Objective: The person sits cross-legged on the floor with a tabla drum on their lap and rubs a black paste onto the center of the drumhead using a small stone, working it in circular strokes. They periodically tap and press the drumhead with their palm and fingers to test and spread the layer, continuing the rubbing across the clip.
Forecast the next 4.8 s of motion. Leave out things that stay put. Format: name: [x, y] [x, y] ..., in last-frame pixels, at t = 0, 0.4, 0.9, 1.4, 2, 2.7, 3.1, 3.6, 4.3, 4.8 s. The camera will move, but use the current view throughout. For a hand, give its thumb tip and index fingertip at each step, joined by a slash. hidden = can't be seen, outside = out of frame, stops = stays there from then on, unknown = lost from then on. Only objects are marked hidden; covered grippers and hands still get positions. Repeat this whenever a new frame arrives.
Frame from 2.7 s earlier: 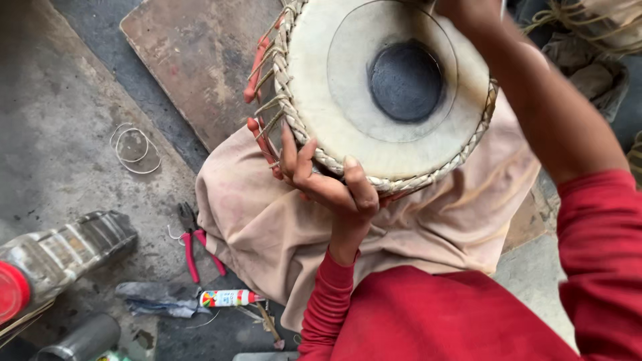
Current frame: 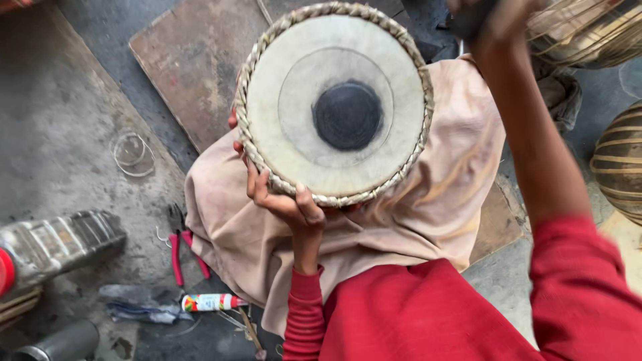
tabla drum with braided rim and black center: [334, 103] [320, 112] [335, 124] [335, 122] [333, 118] [330, 144] [334, 152] [338, 164] [345, 188] [329, 189]
left hand: [297, 188]/[262, 171] [260, 187]/[215, 156] [256, 181]/[239, 143] [255, 178]/[241, 138] [249, 118]/[233, 84] [295, 68]/[274, 76] [292, 92]/[274, 103] [299, 106]/[267, 114] [317, 133]/[262, 120] [321, 158]/[257, 120]

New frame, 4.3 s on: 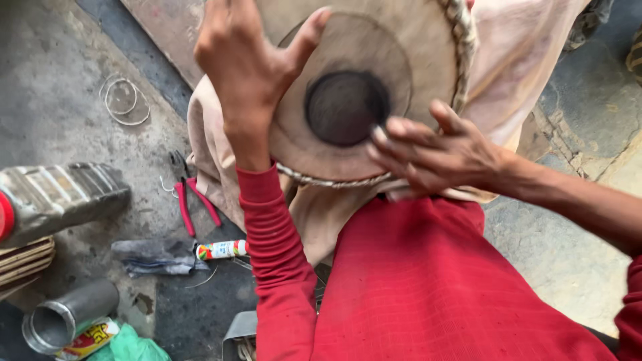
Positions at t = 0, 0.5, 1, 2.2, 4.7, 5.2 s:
tabla drum with braided rim and black center: [356, 72] [337, 79] [340, 25] outside outside [340, 12]
left hand: [318, 16]/[254, 10] [324, 47]/[247, 7] [428, 127]/[411, 71] [418, 120]/[412, 90] outside outside
right hand: [388, 189]/[375, 139] [410, 39]/outside outside [423, 174]/[419, 147] [440, 15]/outside [440, 24]/outside

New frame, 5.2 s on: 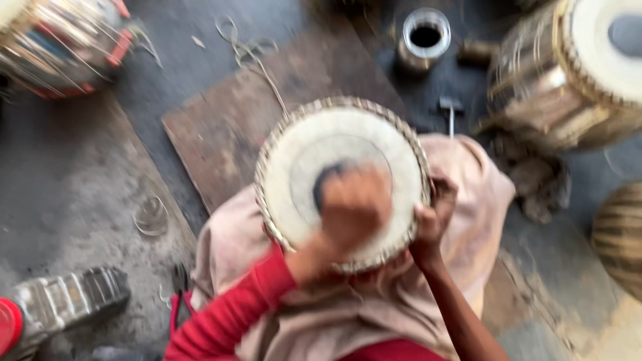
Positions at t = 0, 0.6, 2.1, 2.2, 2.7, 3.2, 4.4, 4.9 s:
left hand: [369, 176]/[365, 177] [314, 107]/[310, 116] [327, 127]/[321, 136] [303, 113]/[300, 121] [336, 140]/[335, 147] [312, 140]/[314, 151] [309, 118]/[308, 122] [325, 141]/[323, 139]

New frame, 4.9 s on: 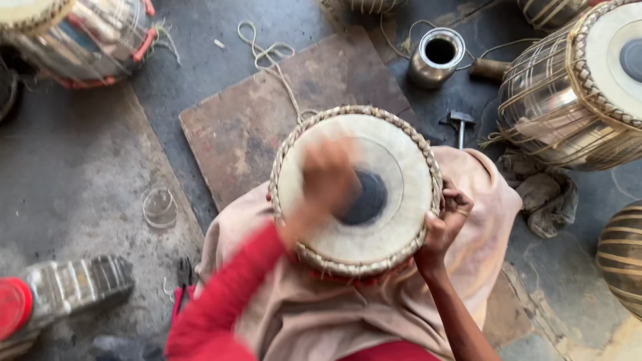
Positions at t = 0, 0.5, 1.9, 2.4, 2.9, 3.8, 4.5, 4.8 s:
tabla drum with braided rim and black center: [356, 191] [359, 191] [357, 184] [356, 183] [352, 173] [358, 180] stops
small black rubbing stone: hidden hidden hidden hidden hidden hidden [380, 240] [411, 166]
left hand: [339, 146]/[337, 144] [370, 191]/[371, 182] [369, 104]/[369, 94] [396, 129]/[394, 128] [365, 87]/[363, 85] [319, 116]/[325, 105] [329, 248]/[311, 235] [342, 235]/[315, 215]
right hand: [430, 216]/[447, 192] [434, 220]/[449, 196] [429, 204]/[441, 186] [431, 209]/[447, 185] [428, 200]/[443, 180] [434, 212]/[447, 191] [356, 236]/[372, 209] [387, 160]/[392, 146]

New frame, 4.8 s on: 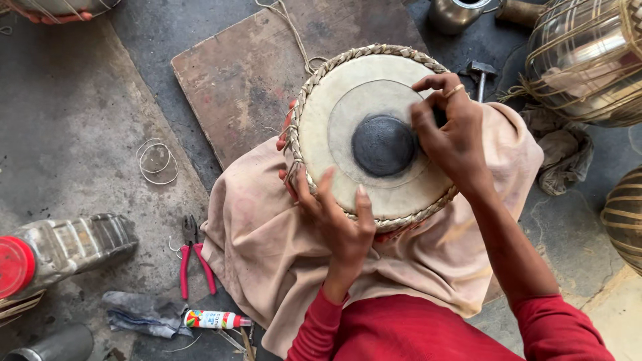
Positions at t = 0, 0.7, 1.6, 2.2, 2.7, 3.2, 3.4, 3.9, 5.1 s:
tabla drum with braided rim and black center: [377, 136] [391, 124] [393, 127] [390, 131] [395, 123] [391, 133] [395, 124] [390, 131] [393, 122]
left hand: [358, 190]/[328, 169] [370, 185]/[364, 174] [376, 184]/[365, 169] [369, 183]/[361, 181] [374, 187]/[360, 184] [369, 183]/[360, 185] [372, 193]/[346, 169] [373, 186]/[361, 181] [366, 187]/[343, 174]
right hand: [413, 106]/[416, 92] [331, 108]/[333, 88] [331, 62]/[346, 30] [331, 77]/[344, 54] [339, 128]/[333, 89] [355, 51]/[356, 16] [332, 129]/[324, 104] [370, 37]/[377, 10] [330, 132]/[330, 119]

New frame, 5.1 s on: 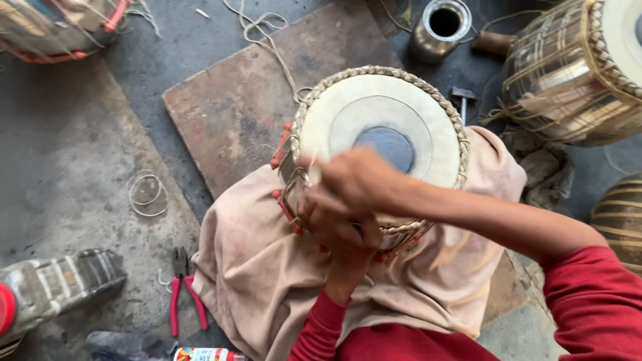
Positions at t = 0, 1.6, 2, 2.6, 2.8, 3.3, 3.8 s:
tabla drum with braided rim and black center: [379, 150] [373, 154] [368, 155] [370, 158] [365, 158] [364, 183] [364, 186]
small black rubbing stone: hidden hidden hidden hidden [386, 272] [391, 288] [391, 288]
left hand: [355, 216]/[332, 205] [345, 218]/[324, 205] [339, 226]/[321, 210] [327, 98]/[306, 72] [322, 105]/[300, 98] [333, 141]/[289, 132] [335, 141]/[288, 130]
right hand: [318, 163]/[318, 151] [338, 110]/[341, 63] unknown

